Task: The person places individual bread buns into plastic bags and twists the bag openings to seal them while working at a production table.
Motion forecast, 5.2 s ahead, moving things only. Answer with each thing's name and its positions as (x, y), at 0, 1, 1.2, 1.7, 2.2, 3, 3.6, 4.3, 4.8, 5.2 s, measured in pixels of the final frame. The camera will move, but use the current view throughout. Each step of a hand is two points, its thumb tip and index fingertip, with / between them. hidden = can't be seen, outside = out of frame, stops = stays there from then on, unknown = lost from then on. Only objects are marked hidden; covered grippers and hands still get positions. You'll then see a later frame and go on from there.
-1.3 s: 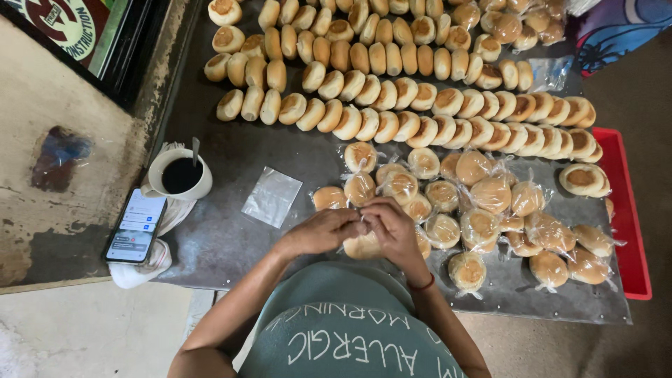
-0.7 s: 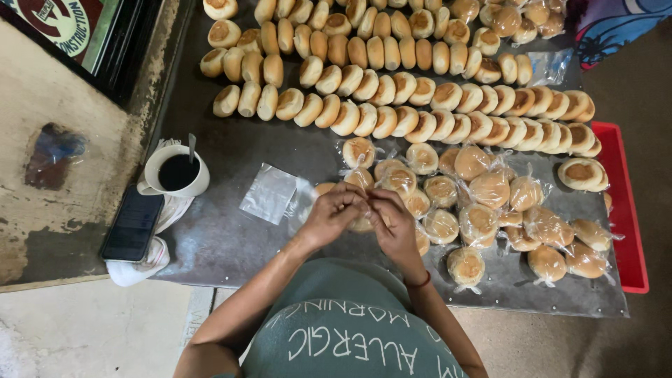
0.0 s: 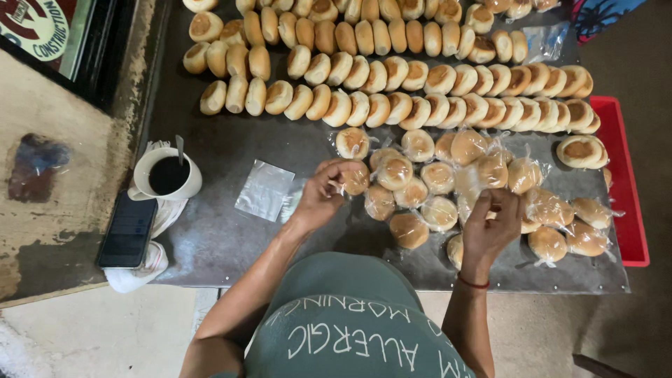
bread bun in clear wrapper: (485, 181) (475, 227) stops
clear plastic bag: (298, 200) (373, 222) (371, 219) (373, 208) (338, 186) (344, 201) (345, 219) (356, 233) (356, 214) (353, 219)
round bun with browned center: (579, 151) (579, 151) (579, 151) (579, 151) (600, 188) (405, 188) (343, 215) (364, 187) (357, 206) (350, 220)
left hand: (342, 198)/(359, 170) (367, 201)/(370, 200) (368, 202)/(364, 205) (360, 199)/(360, 201) (341, 198)/(332, 176) (344, 204)/(352, 196) (341, 212)/(346, 186) (351, 194)/(358, 167) (350, 196)/(366, 184) (344, 206)/(357, 177)
right hand: (485, 198)/(481, 196) (399, 200)/(392, 206) (388, 201)/(396, 192) (439, 193)/(441, 188) (593, 136)/(645, 137) (436, 186)/(434, 174) (355, 217)/(364, 193) (376, 189)/(402, 161) (371, 201)/(370, 176) (351, 223)/(357, 189)

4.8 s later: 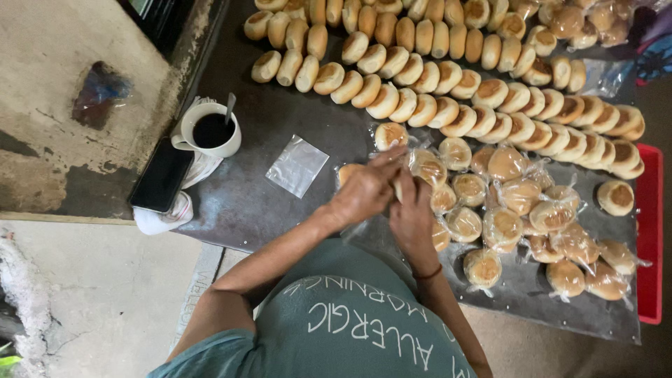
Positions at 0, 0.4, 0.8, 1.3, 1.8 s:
clear plastic bag: (384, 200) (383, 203) (385, 203) (397, 200) (371, 202)
round bun with browned center: (401, 187) (397, 197) (391, 209) (406, 204) (367, 204)
left hand: (382, 180)/(401, 172) (377, 189)/(395, 162) (369, 195)/(376, 176) (388, 175)/(390, 168) (375, 187)/(374, 195)
right hand: (400, 191)/(405, 164) (382, 207)/(395, 173) (398, 217)/(399, 214) (427, 191)/(425, 188) (381, 211)/(376, 204)

